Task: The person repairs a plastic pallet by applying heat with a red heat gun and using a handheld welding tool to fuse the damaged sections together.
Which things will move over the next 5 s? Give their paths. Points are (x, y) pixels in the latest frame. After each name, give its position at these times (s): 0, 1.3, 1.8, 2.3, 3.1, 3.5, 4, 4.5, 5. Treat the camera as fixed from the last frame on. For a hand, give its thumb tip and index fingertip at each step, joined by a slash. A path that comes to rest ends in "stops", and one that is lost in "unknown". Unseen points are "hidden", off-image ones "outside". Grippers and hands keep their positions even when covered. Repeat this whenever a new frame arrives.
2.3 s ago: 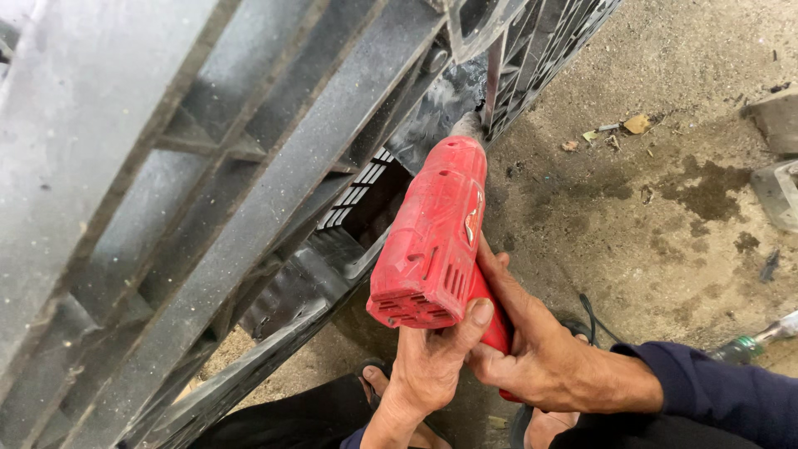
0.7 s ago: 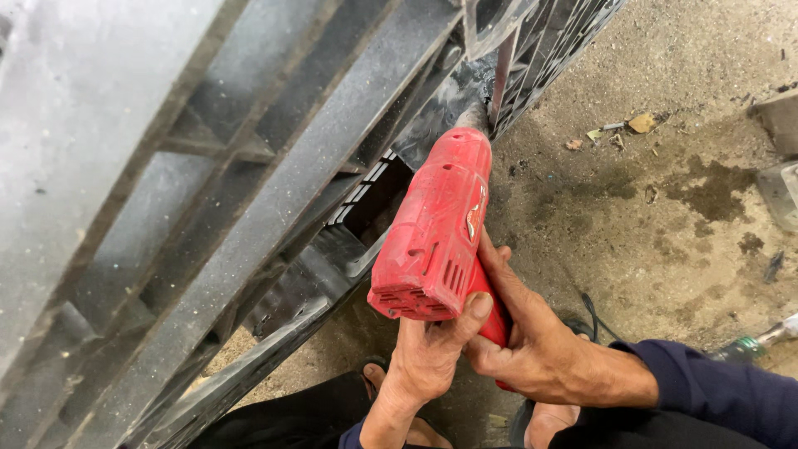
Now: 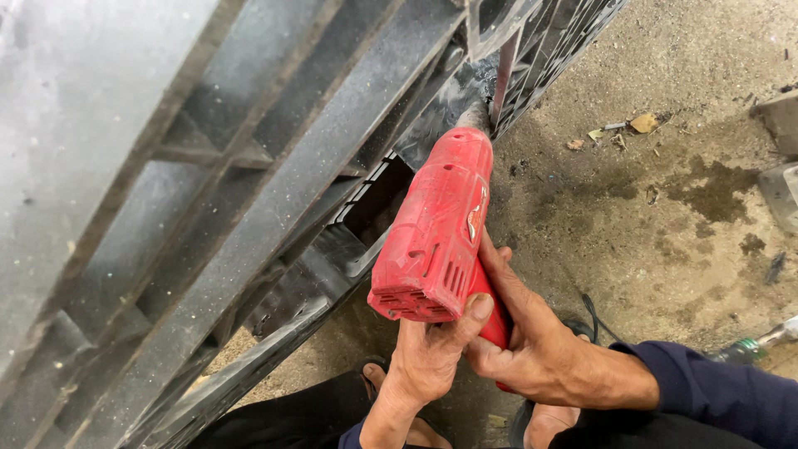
red heat gun: (443, 231) (435, 238) (432, 228) (453, 191) (540, 143) (528, 136) (529, 124) (547, 114) (555, 110)
left hand: (484, 303)/(474, 243) (484, 308)/(469, 250) (483, 297)/(465, 235) (494, 258)/(492, 231) (540, 204)/(531, 168) (543, 198)/(528, 154) (545, 191)/(533, 150) (561, 178)/(547, 144) (565, 178)/(550, 139)
right hand: (469, 342)/(483, 230) (473, 348)/(476, 235) (475, 328)/(474, 223) (483, 281)/(474, 207) (527, 216)/(521, 204) (526, 209)/(519, 211) (528, 201)/(523, 205) (540, 194)/(536, 206) (554, 189)/(547, 182)

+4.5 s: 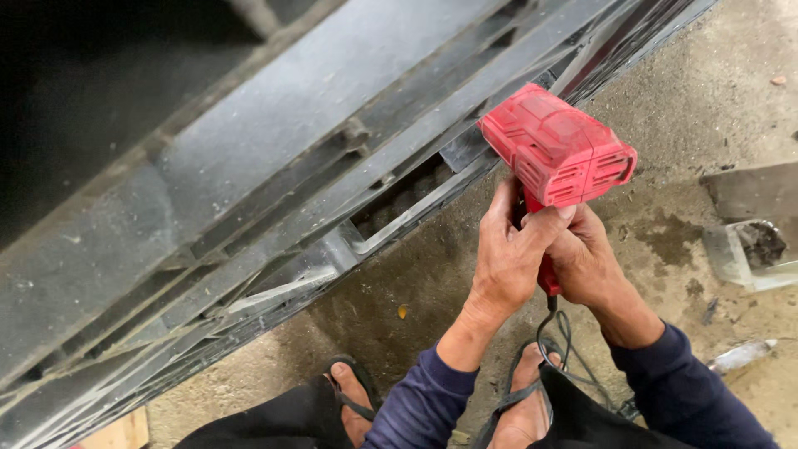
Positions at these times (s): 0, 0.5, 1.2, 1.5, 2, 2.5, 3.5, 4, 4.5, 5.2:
red heat gun: (555, 152) (561, 151) (479, 181) (453, 178) (434, 182) (434, 178) (437, 181) (458, 168) (497, 102) (494, 92)
left hand: (566, 204)/(553, 176) (569, 205)/(555, 173) (517, 239)/(511, 211) (474, 260)/(495, 236) (486, 240)/(466, 184) (495, 239)/(476, 178) (500, 241)/(480, 178) (515, 228)/(495, 166) (506, 115)/(522, 107) (508, 117)/(523, 105)
right hand: (535, 222)/(527, 232) (547, 219)/(540, 214) (487, 252)/(481, 197) (463, 264)/(480, 170) (456, 260)/(466, 170) (464, 265)/(466, 172) (459, 280)/(462, 186) (479, 260)/(488, 164) (515, 184)/(502, 108) (519, 174)/(500, 97)

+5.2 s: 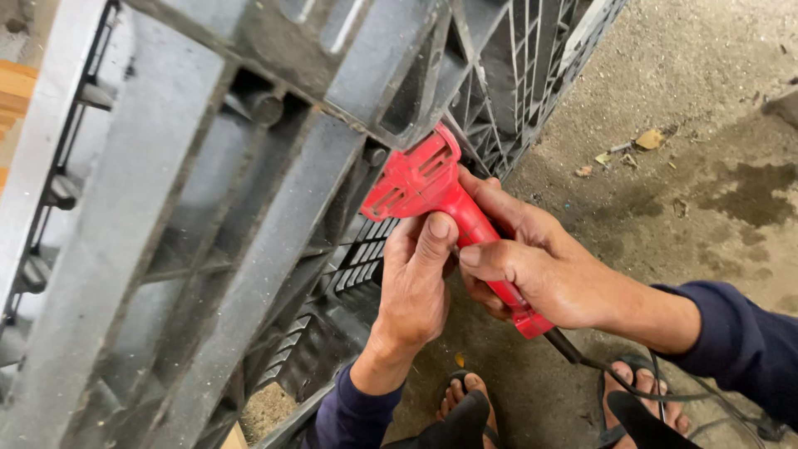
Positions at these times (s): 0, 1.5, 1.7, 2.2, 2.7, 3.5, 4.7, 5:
red heat gun: (426, 185) (412, 221) (412, 226) (414, 222) (452, 212) (480, 210) (522, 228) (527, 228)
left hand: (437, 218)/(464, 178) (432, 258)/(445, 215) (432, 261)/(445, 215) (438, 260)/(451, 218) (451, 248)/(469, 228) (460, 255)/(479, 225) (507, 296)/(510, 257) (508, 296)/(509, 255)
right hand: (476, 257)/(444, 173) (458, 298)/(443, 200) (456, 302)/(438, 202) (462, 299)/(450, 203) (473, 284)/(446, 219) (491, 279)/(473, 230) (533, 287)/(523, 282) (534, 286)/(527, 287)

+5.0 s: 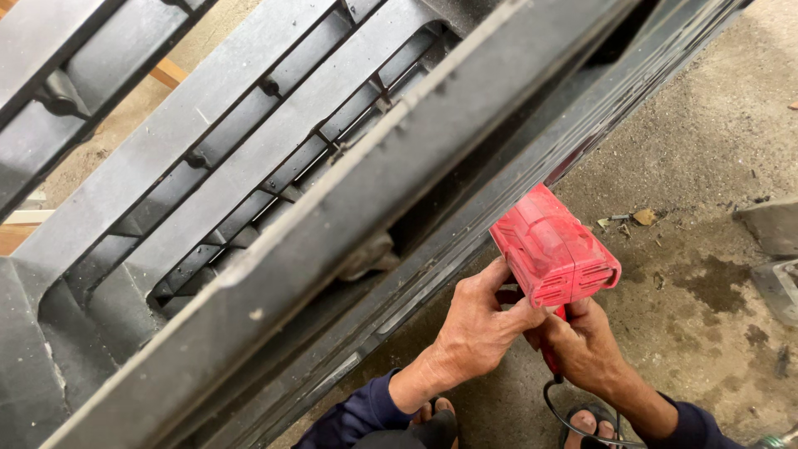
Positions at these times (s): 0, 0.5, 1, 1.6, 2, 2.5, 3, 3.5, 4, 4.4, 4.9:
red heat gun: (552, 252) (541, 237) (537, 210) (540, 211) (546, 221) (559, 249) (554, 249) (553, 250) (482, 276) (455, 274) (457, 268)
left hand: (547, 300)/(545, 268) (534, 278)/(538, 257) (522, 250)/(533, 227) (525, 248)/(535, 226) (534, 259)/(538, 233) (550, 299)/(542, 272) (545, 299)/(538, 270) (542, 297)/(534, 270) (507, 327)/(502, 301) (495, 326)/(483, 279) (501, 325)/(481, 275)
right hand: (537, 311)/(528, 312) (527, 298)/(510, 271) (524, 279)/(506, 226) (524, 275)/(507, 223) (531, 291)/(516, 238) (555, 317)/(539, 314) (543, 314)/(523, 302) (543, 313)/(529, 309) (489, 335)/(479, 305) (475, 345)/(483, 271) (478, 344)/(488, 268)

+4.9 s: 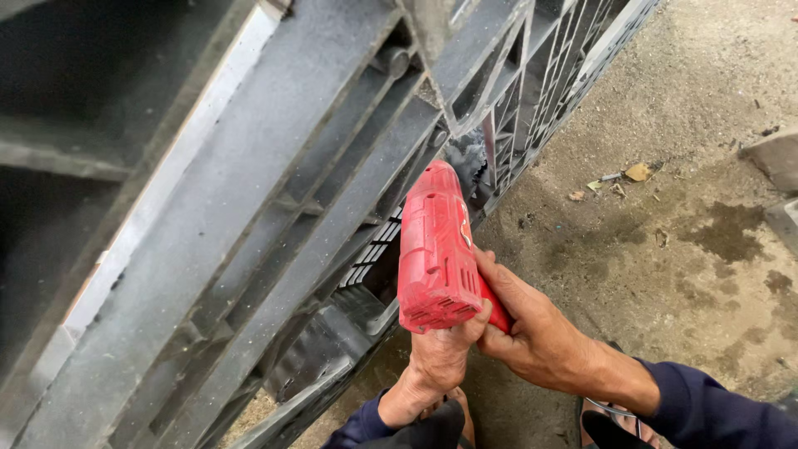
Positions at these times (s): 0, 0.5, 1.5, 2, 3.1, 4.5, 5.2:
red heat gun: (440, 252) (441, 249) (443, 241) (446, 241) (446, 241) (436, 266) (438, 274)
left hand: (487, 306)/(470, 254) (489, 306)/(471, 253) (491, 295)/(475, 247) (491, 294)/(481, 248) (491, 293)/(479, 249) (485, 320)/(467, 263) (487, 330)/(473, 274)
right hand: (472, 326)/(471, 247) (471, 323)/(469, 244) (476, 313)/(474, 236) (476, 314)/(477, 238) (475, 314)/(476, 234) (474, 335)/(472, 256) (478, 344)/(471, 267)

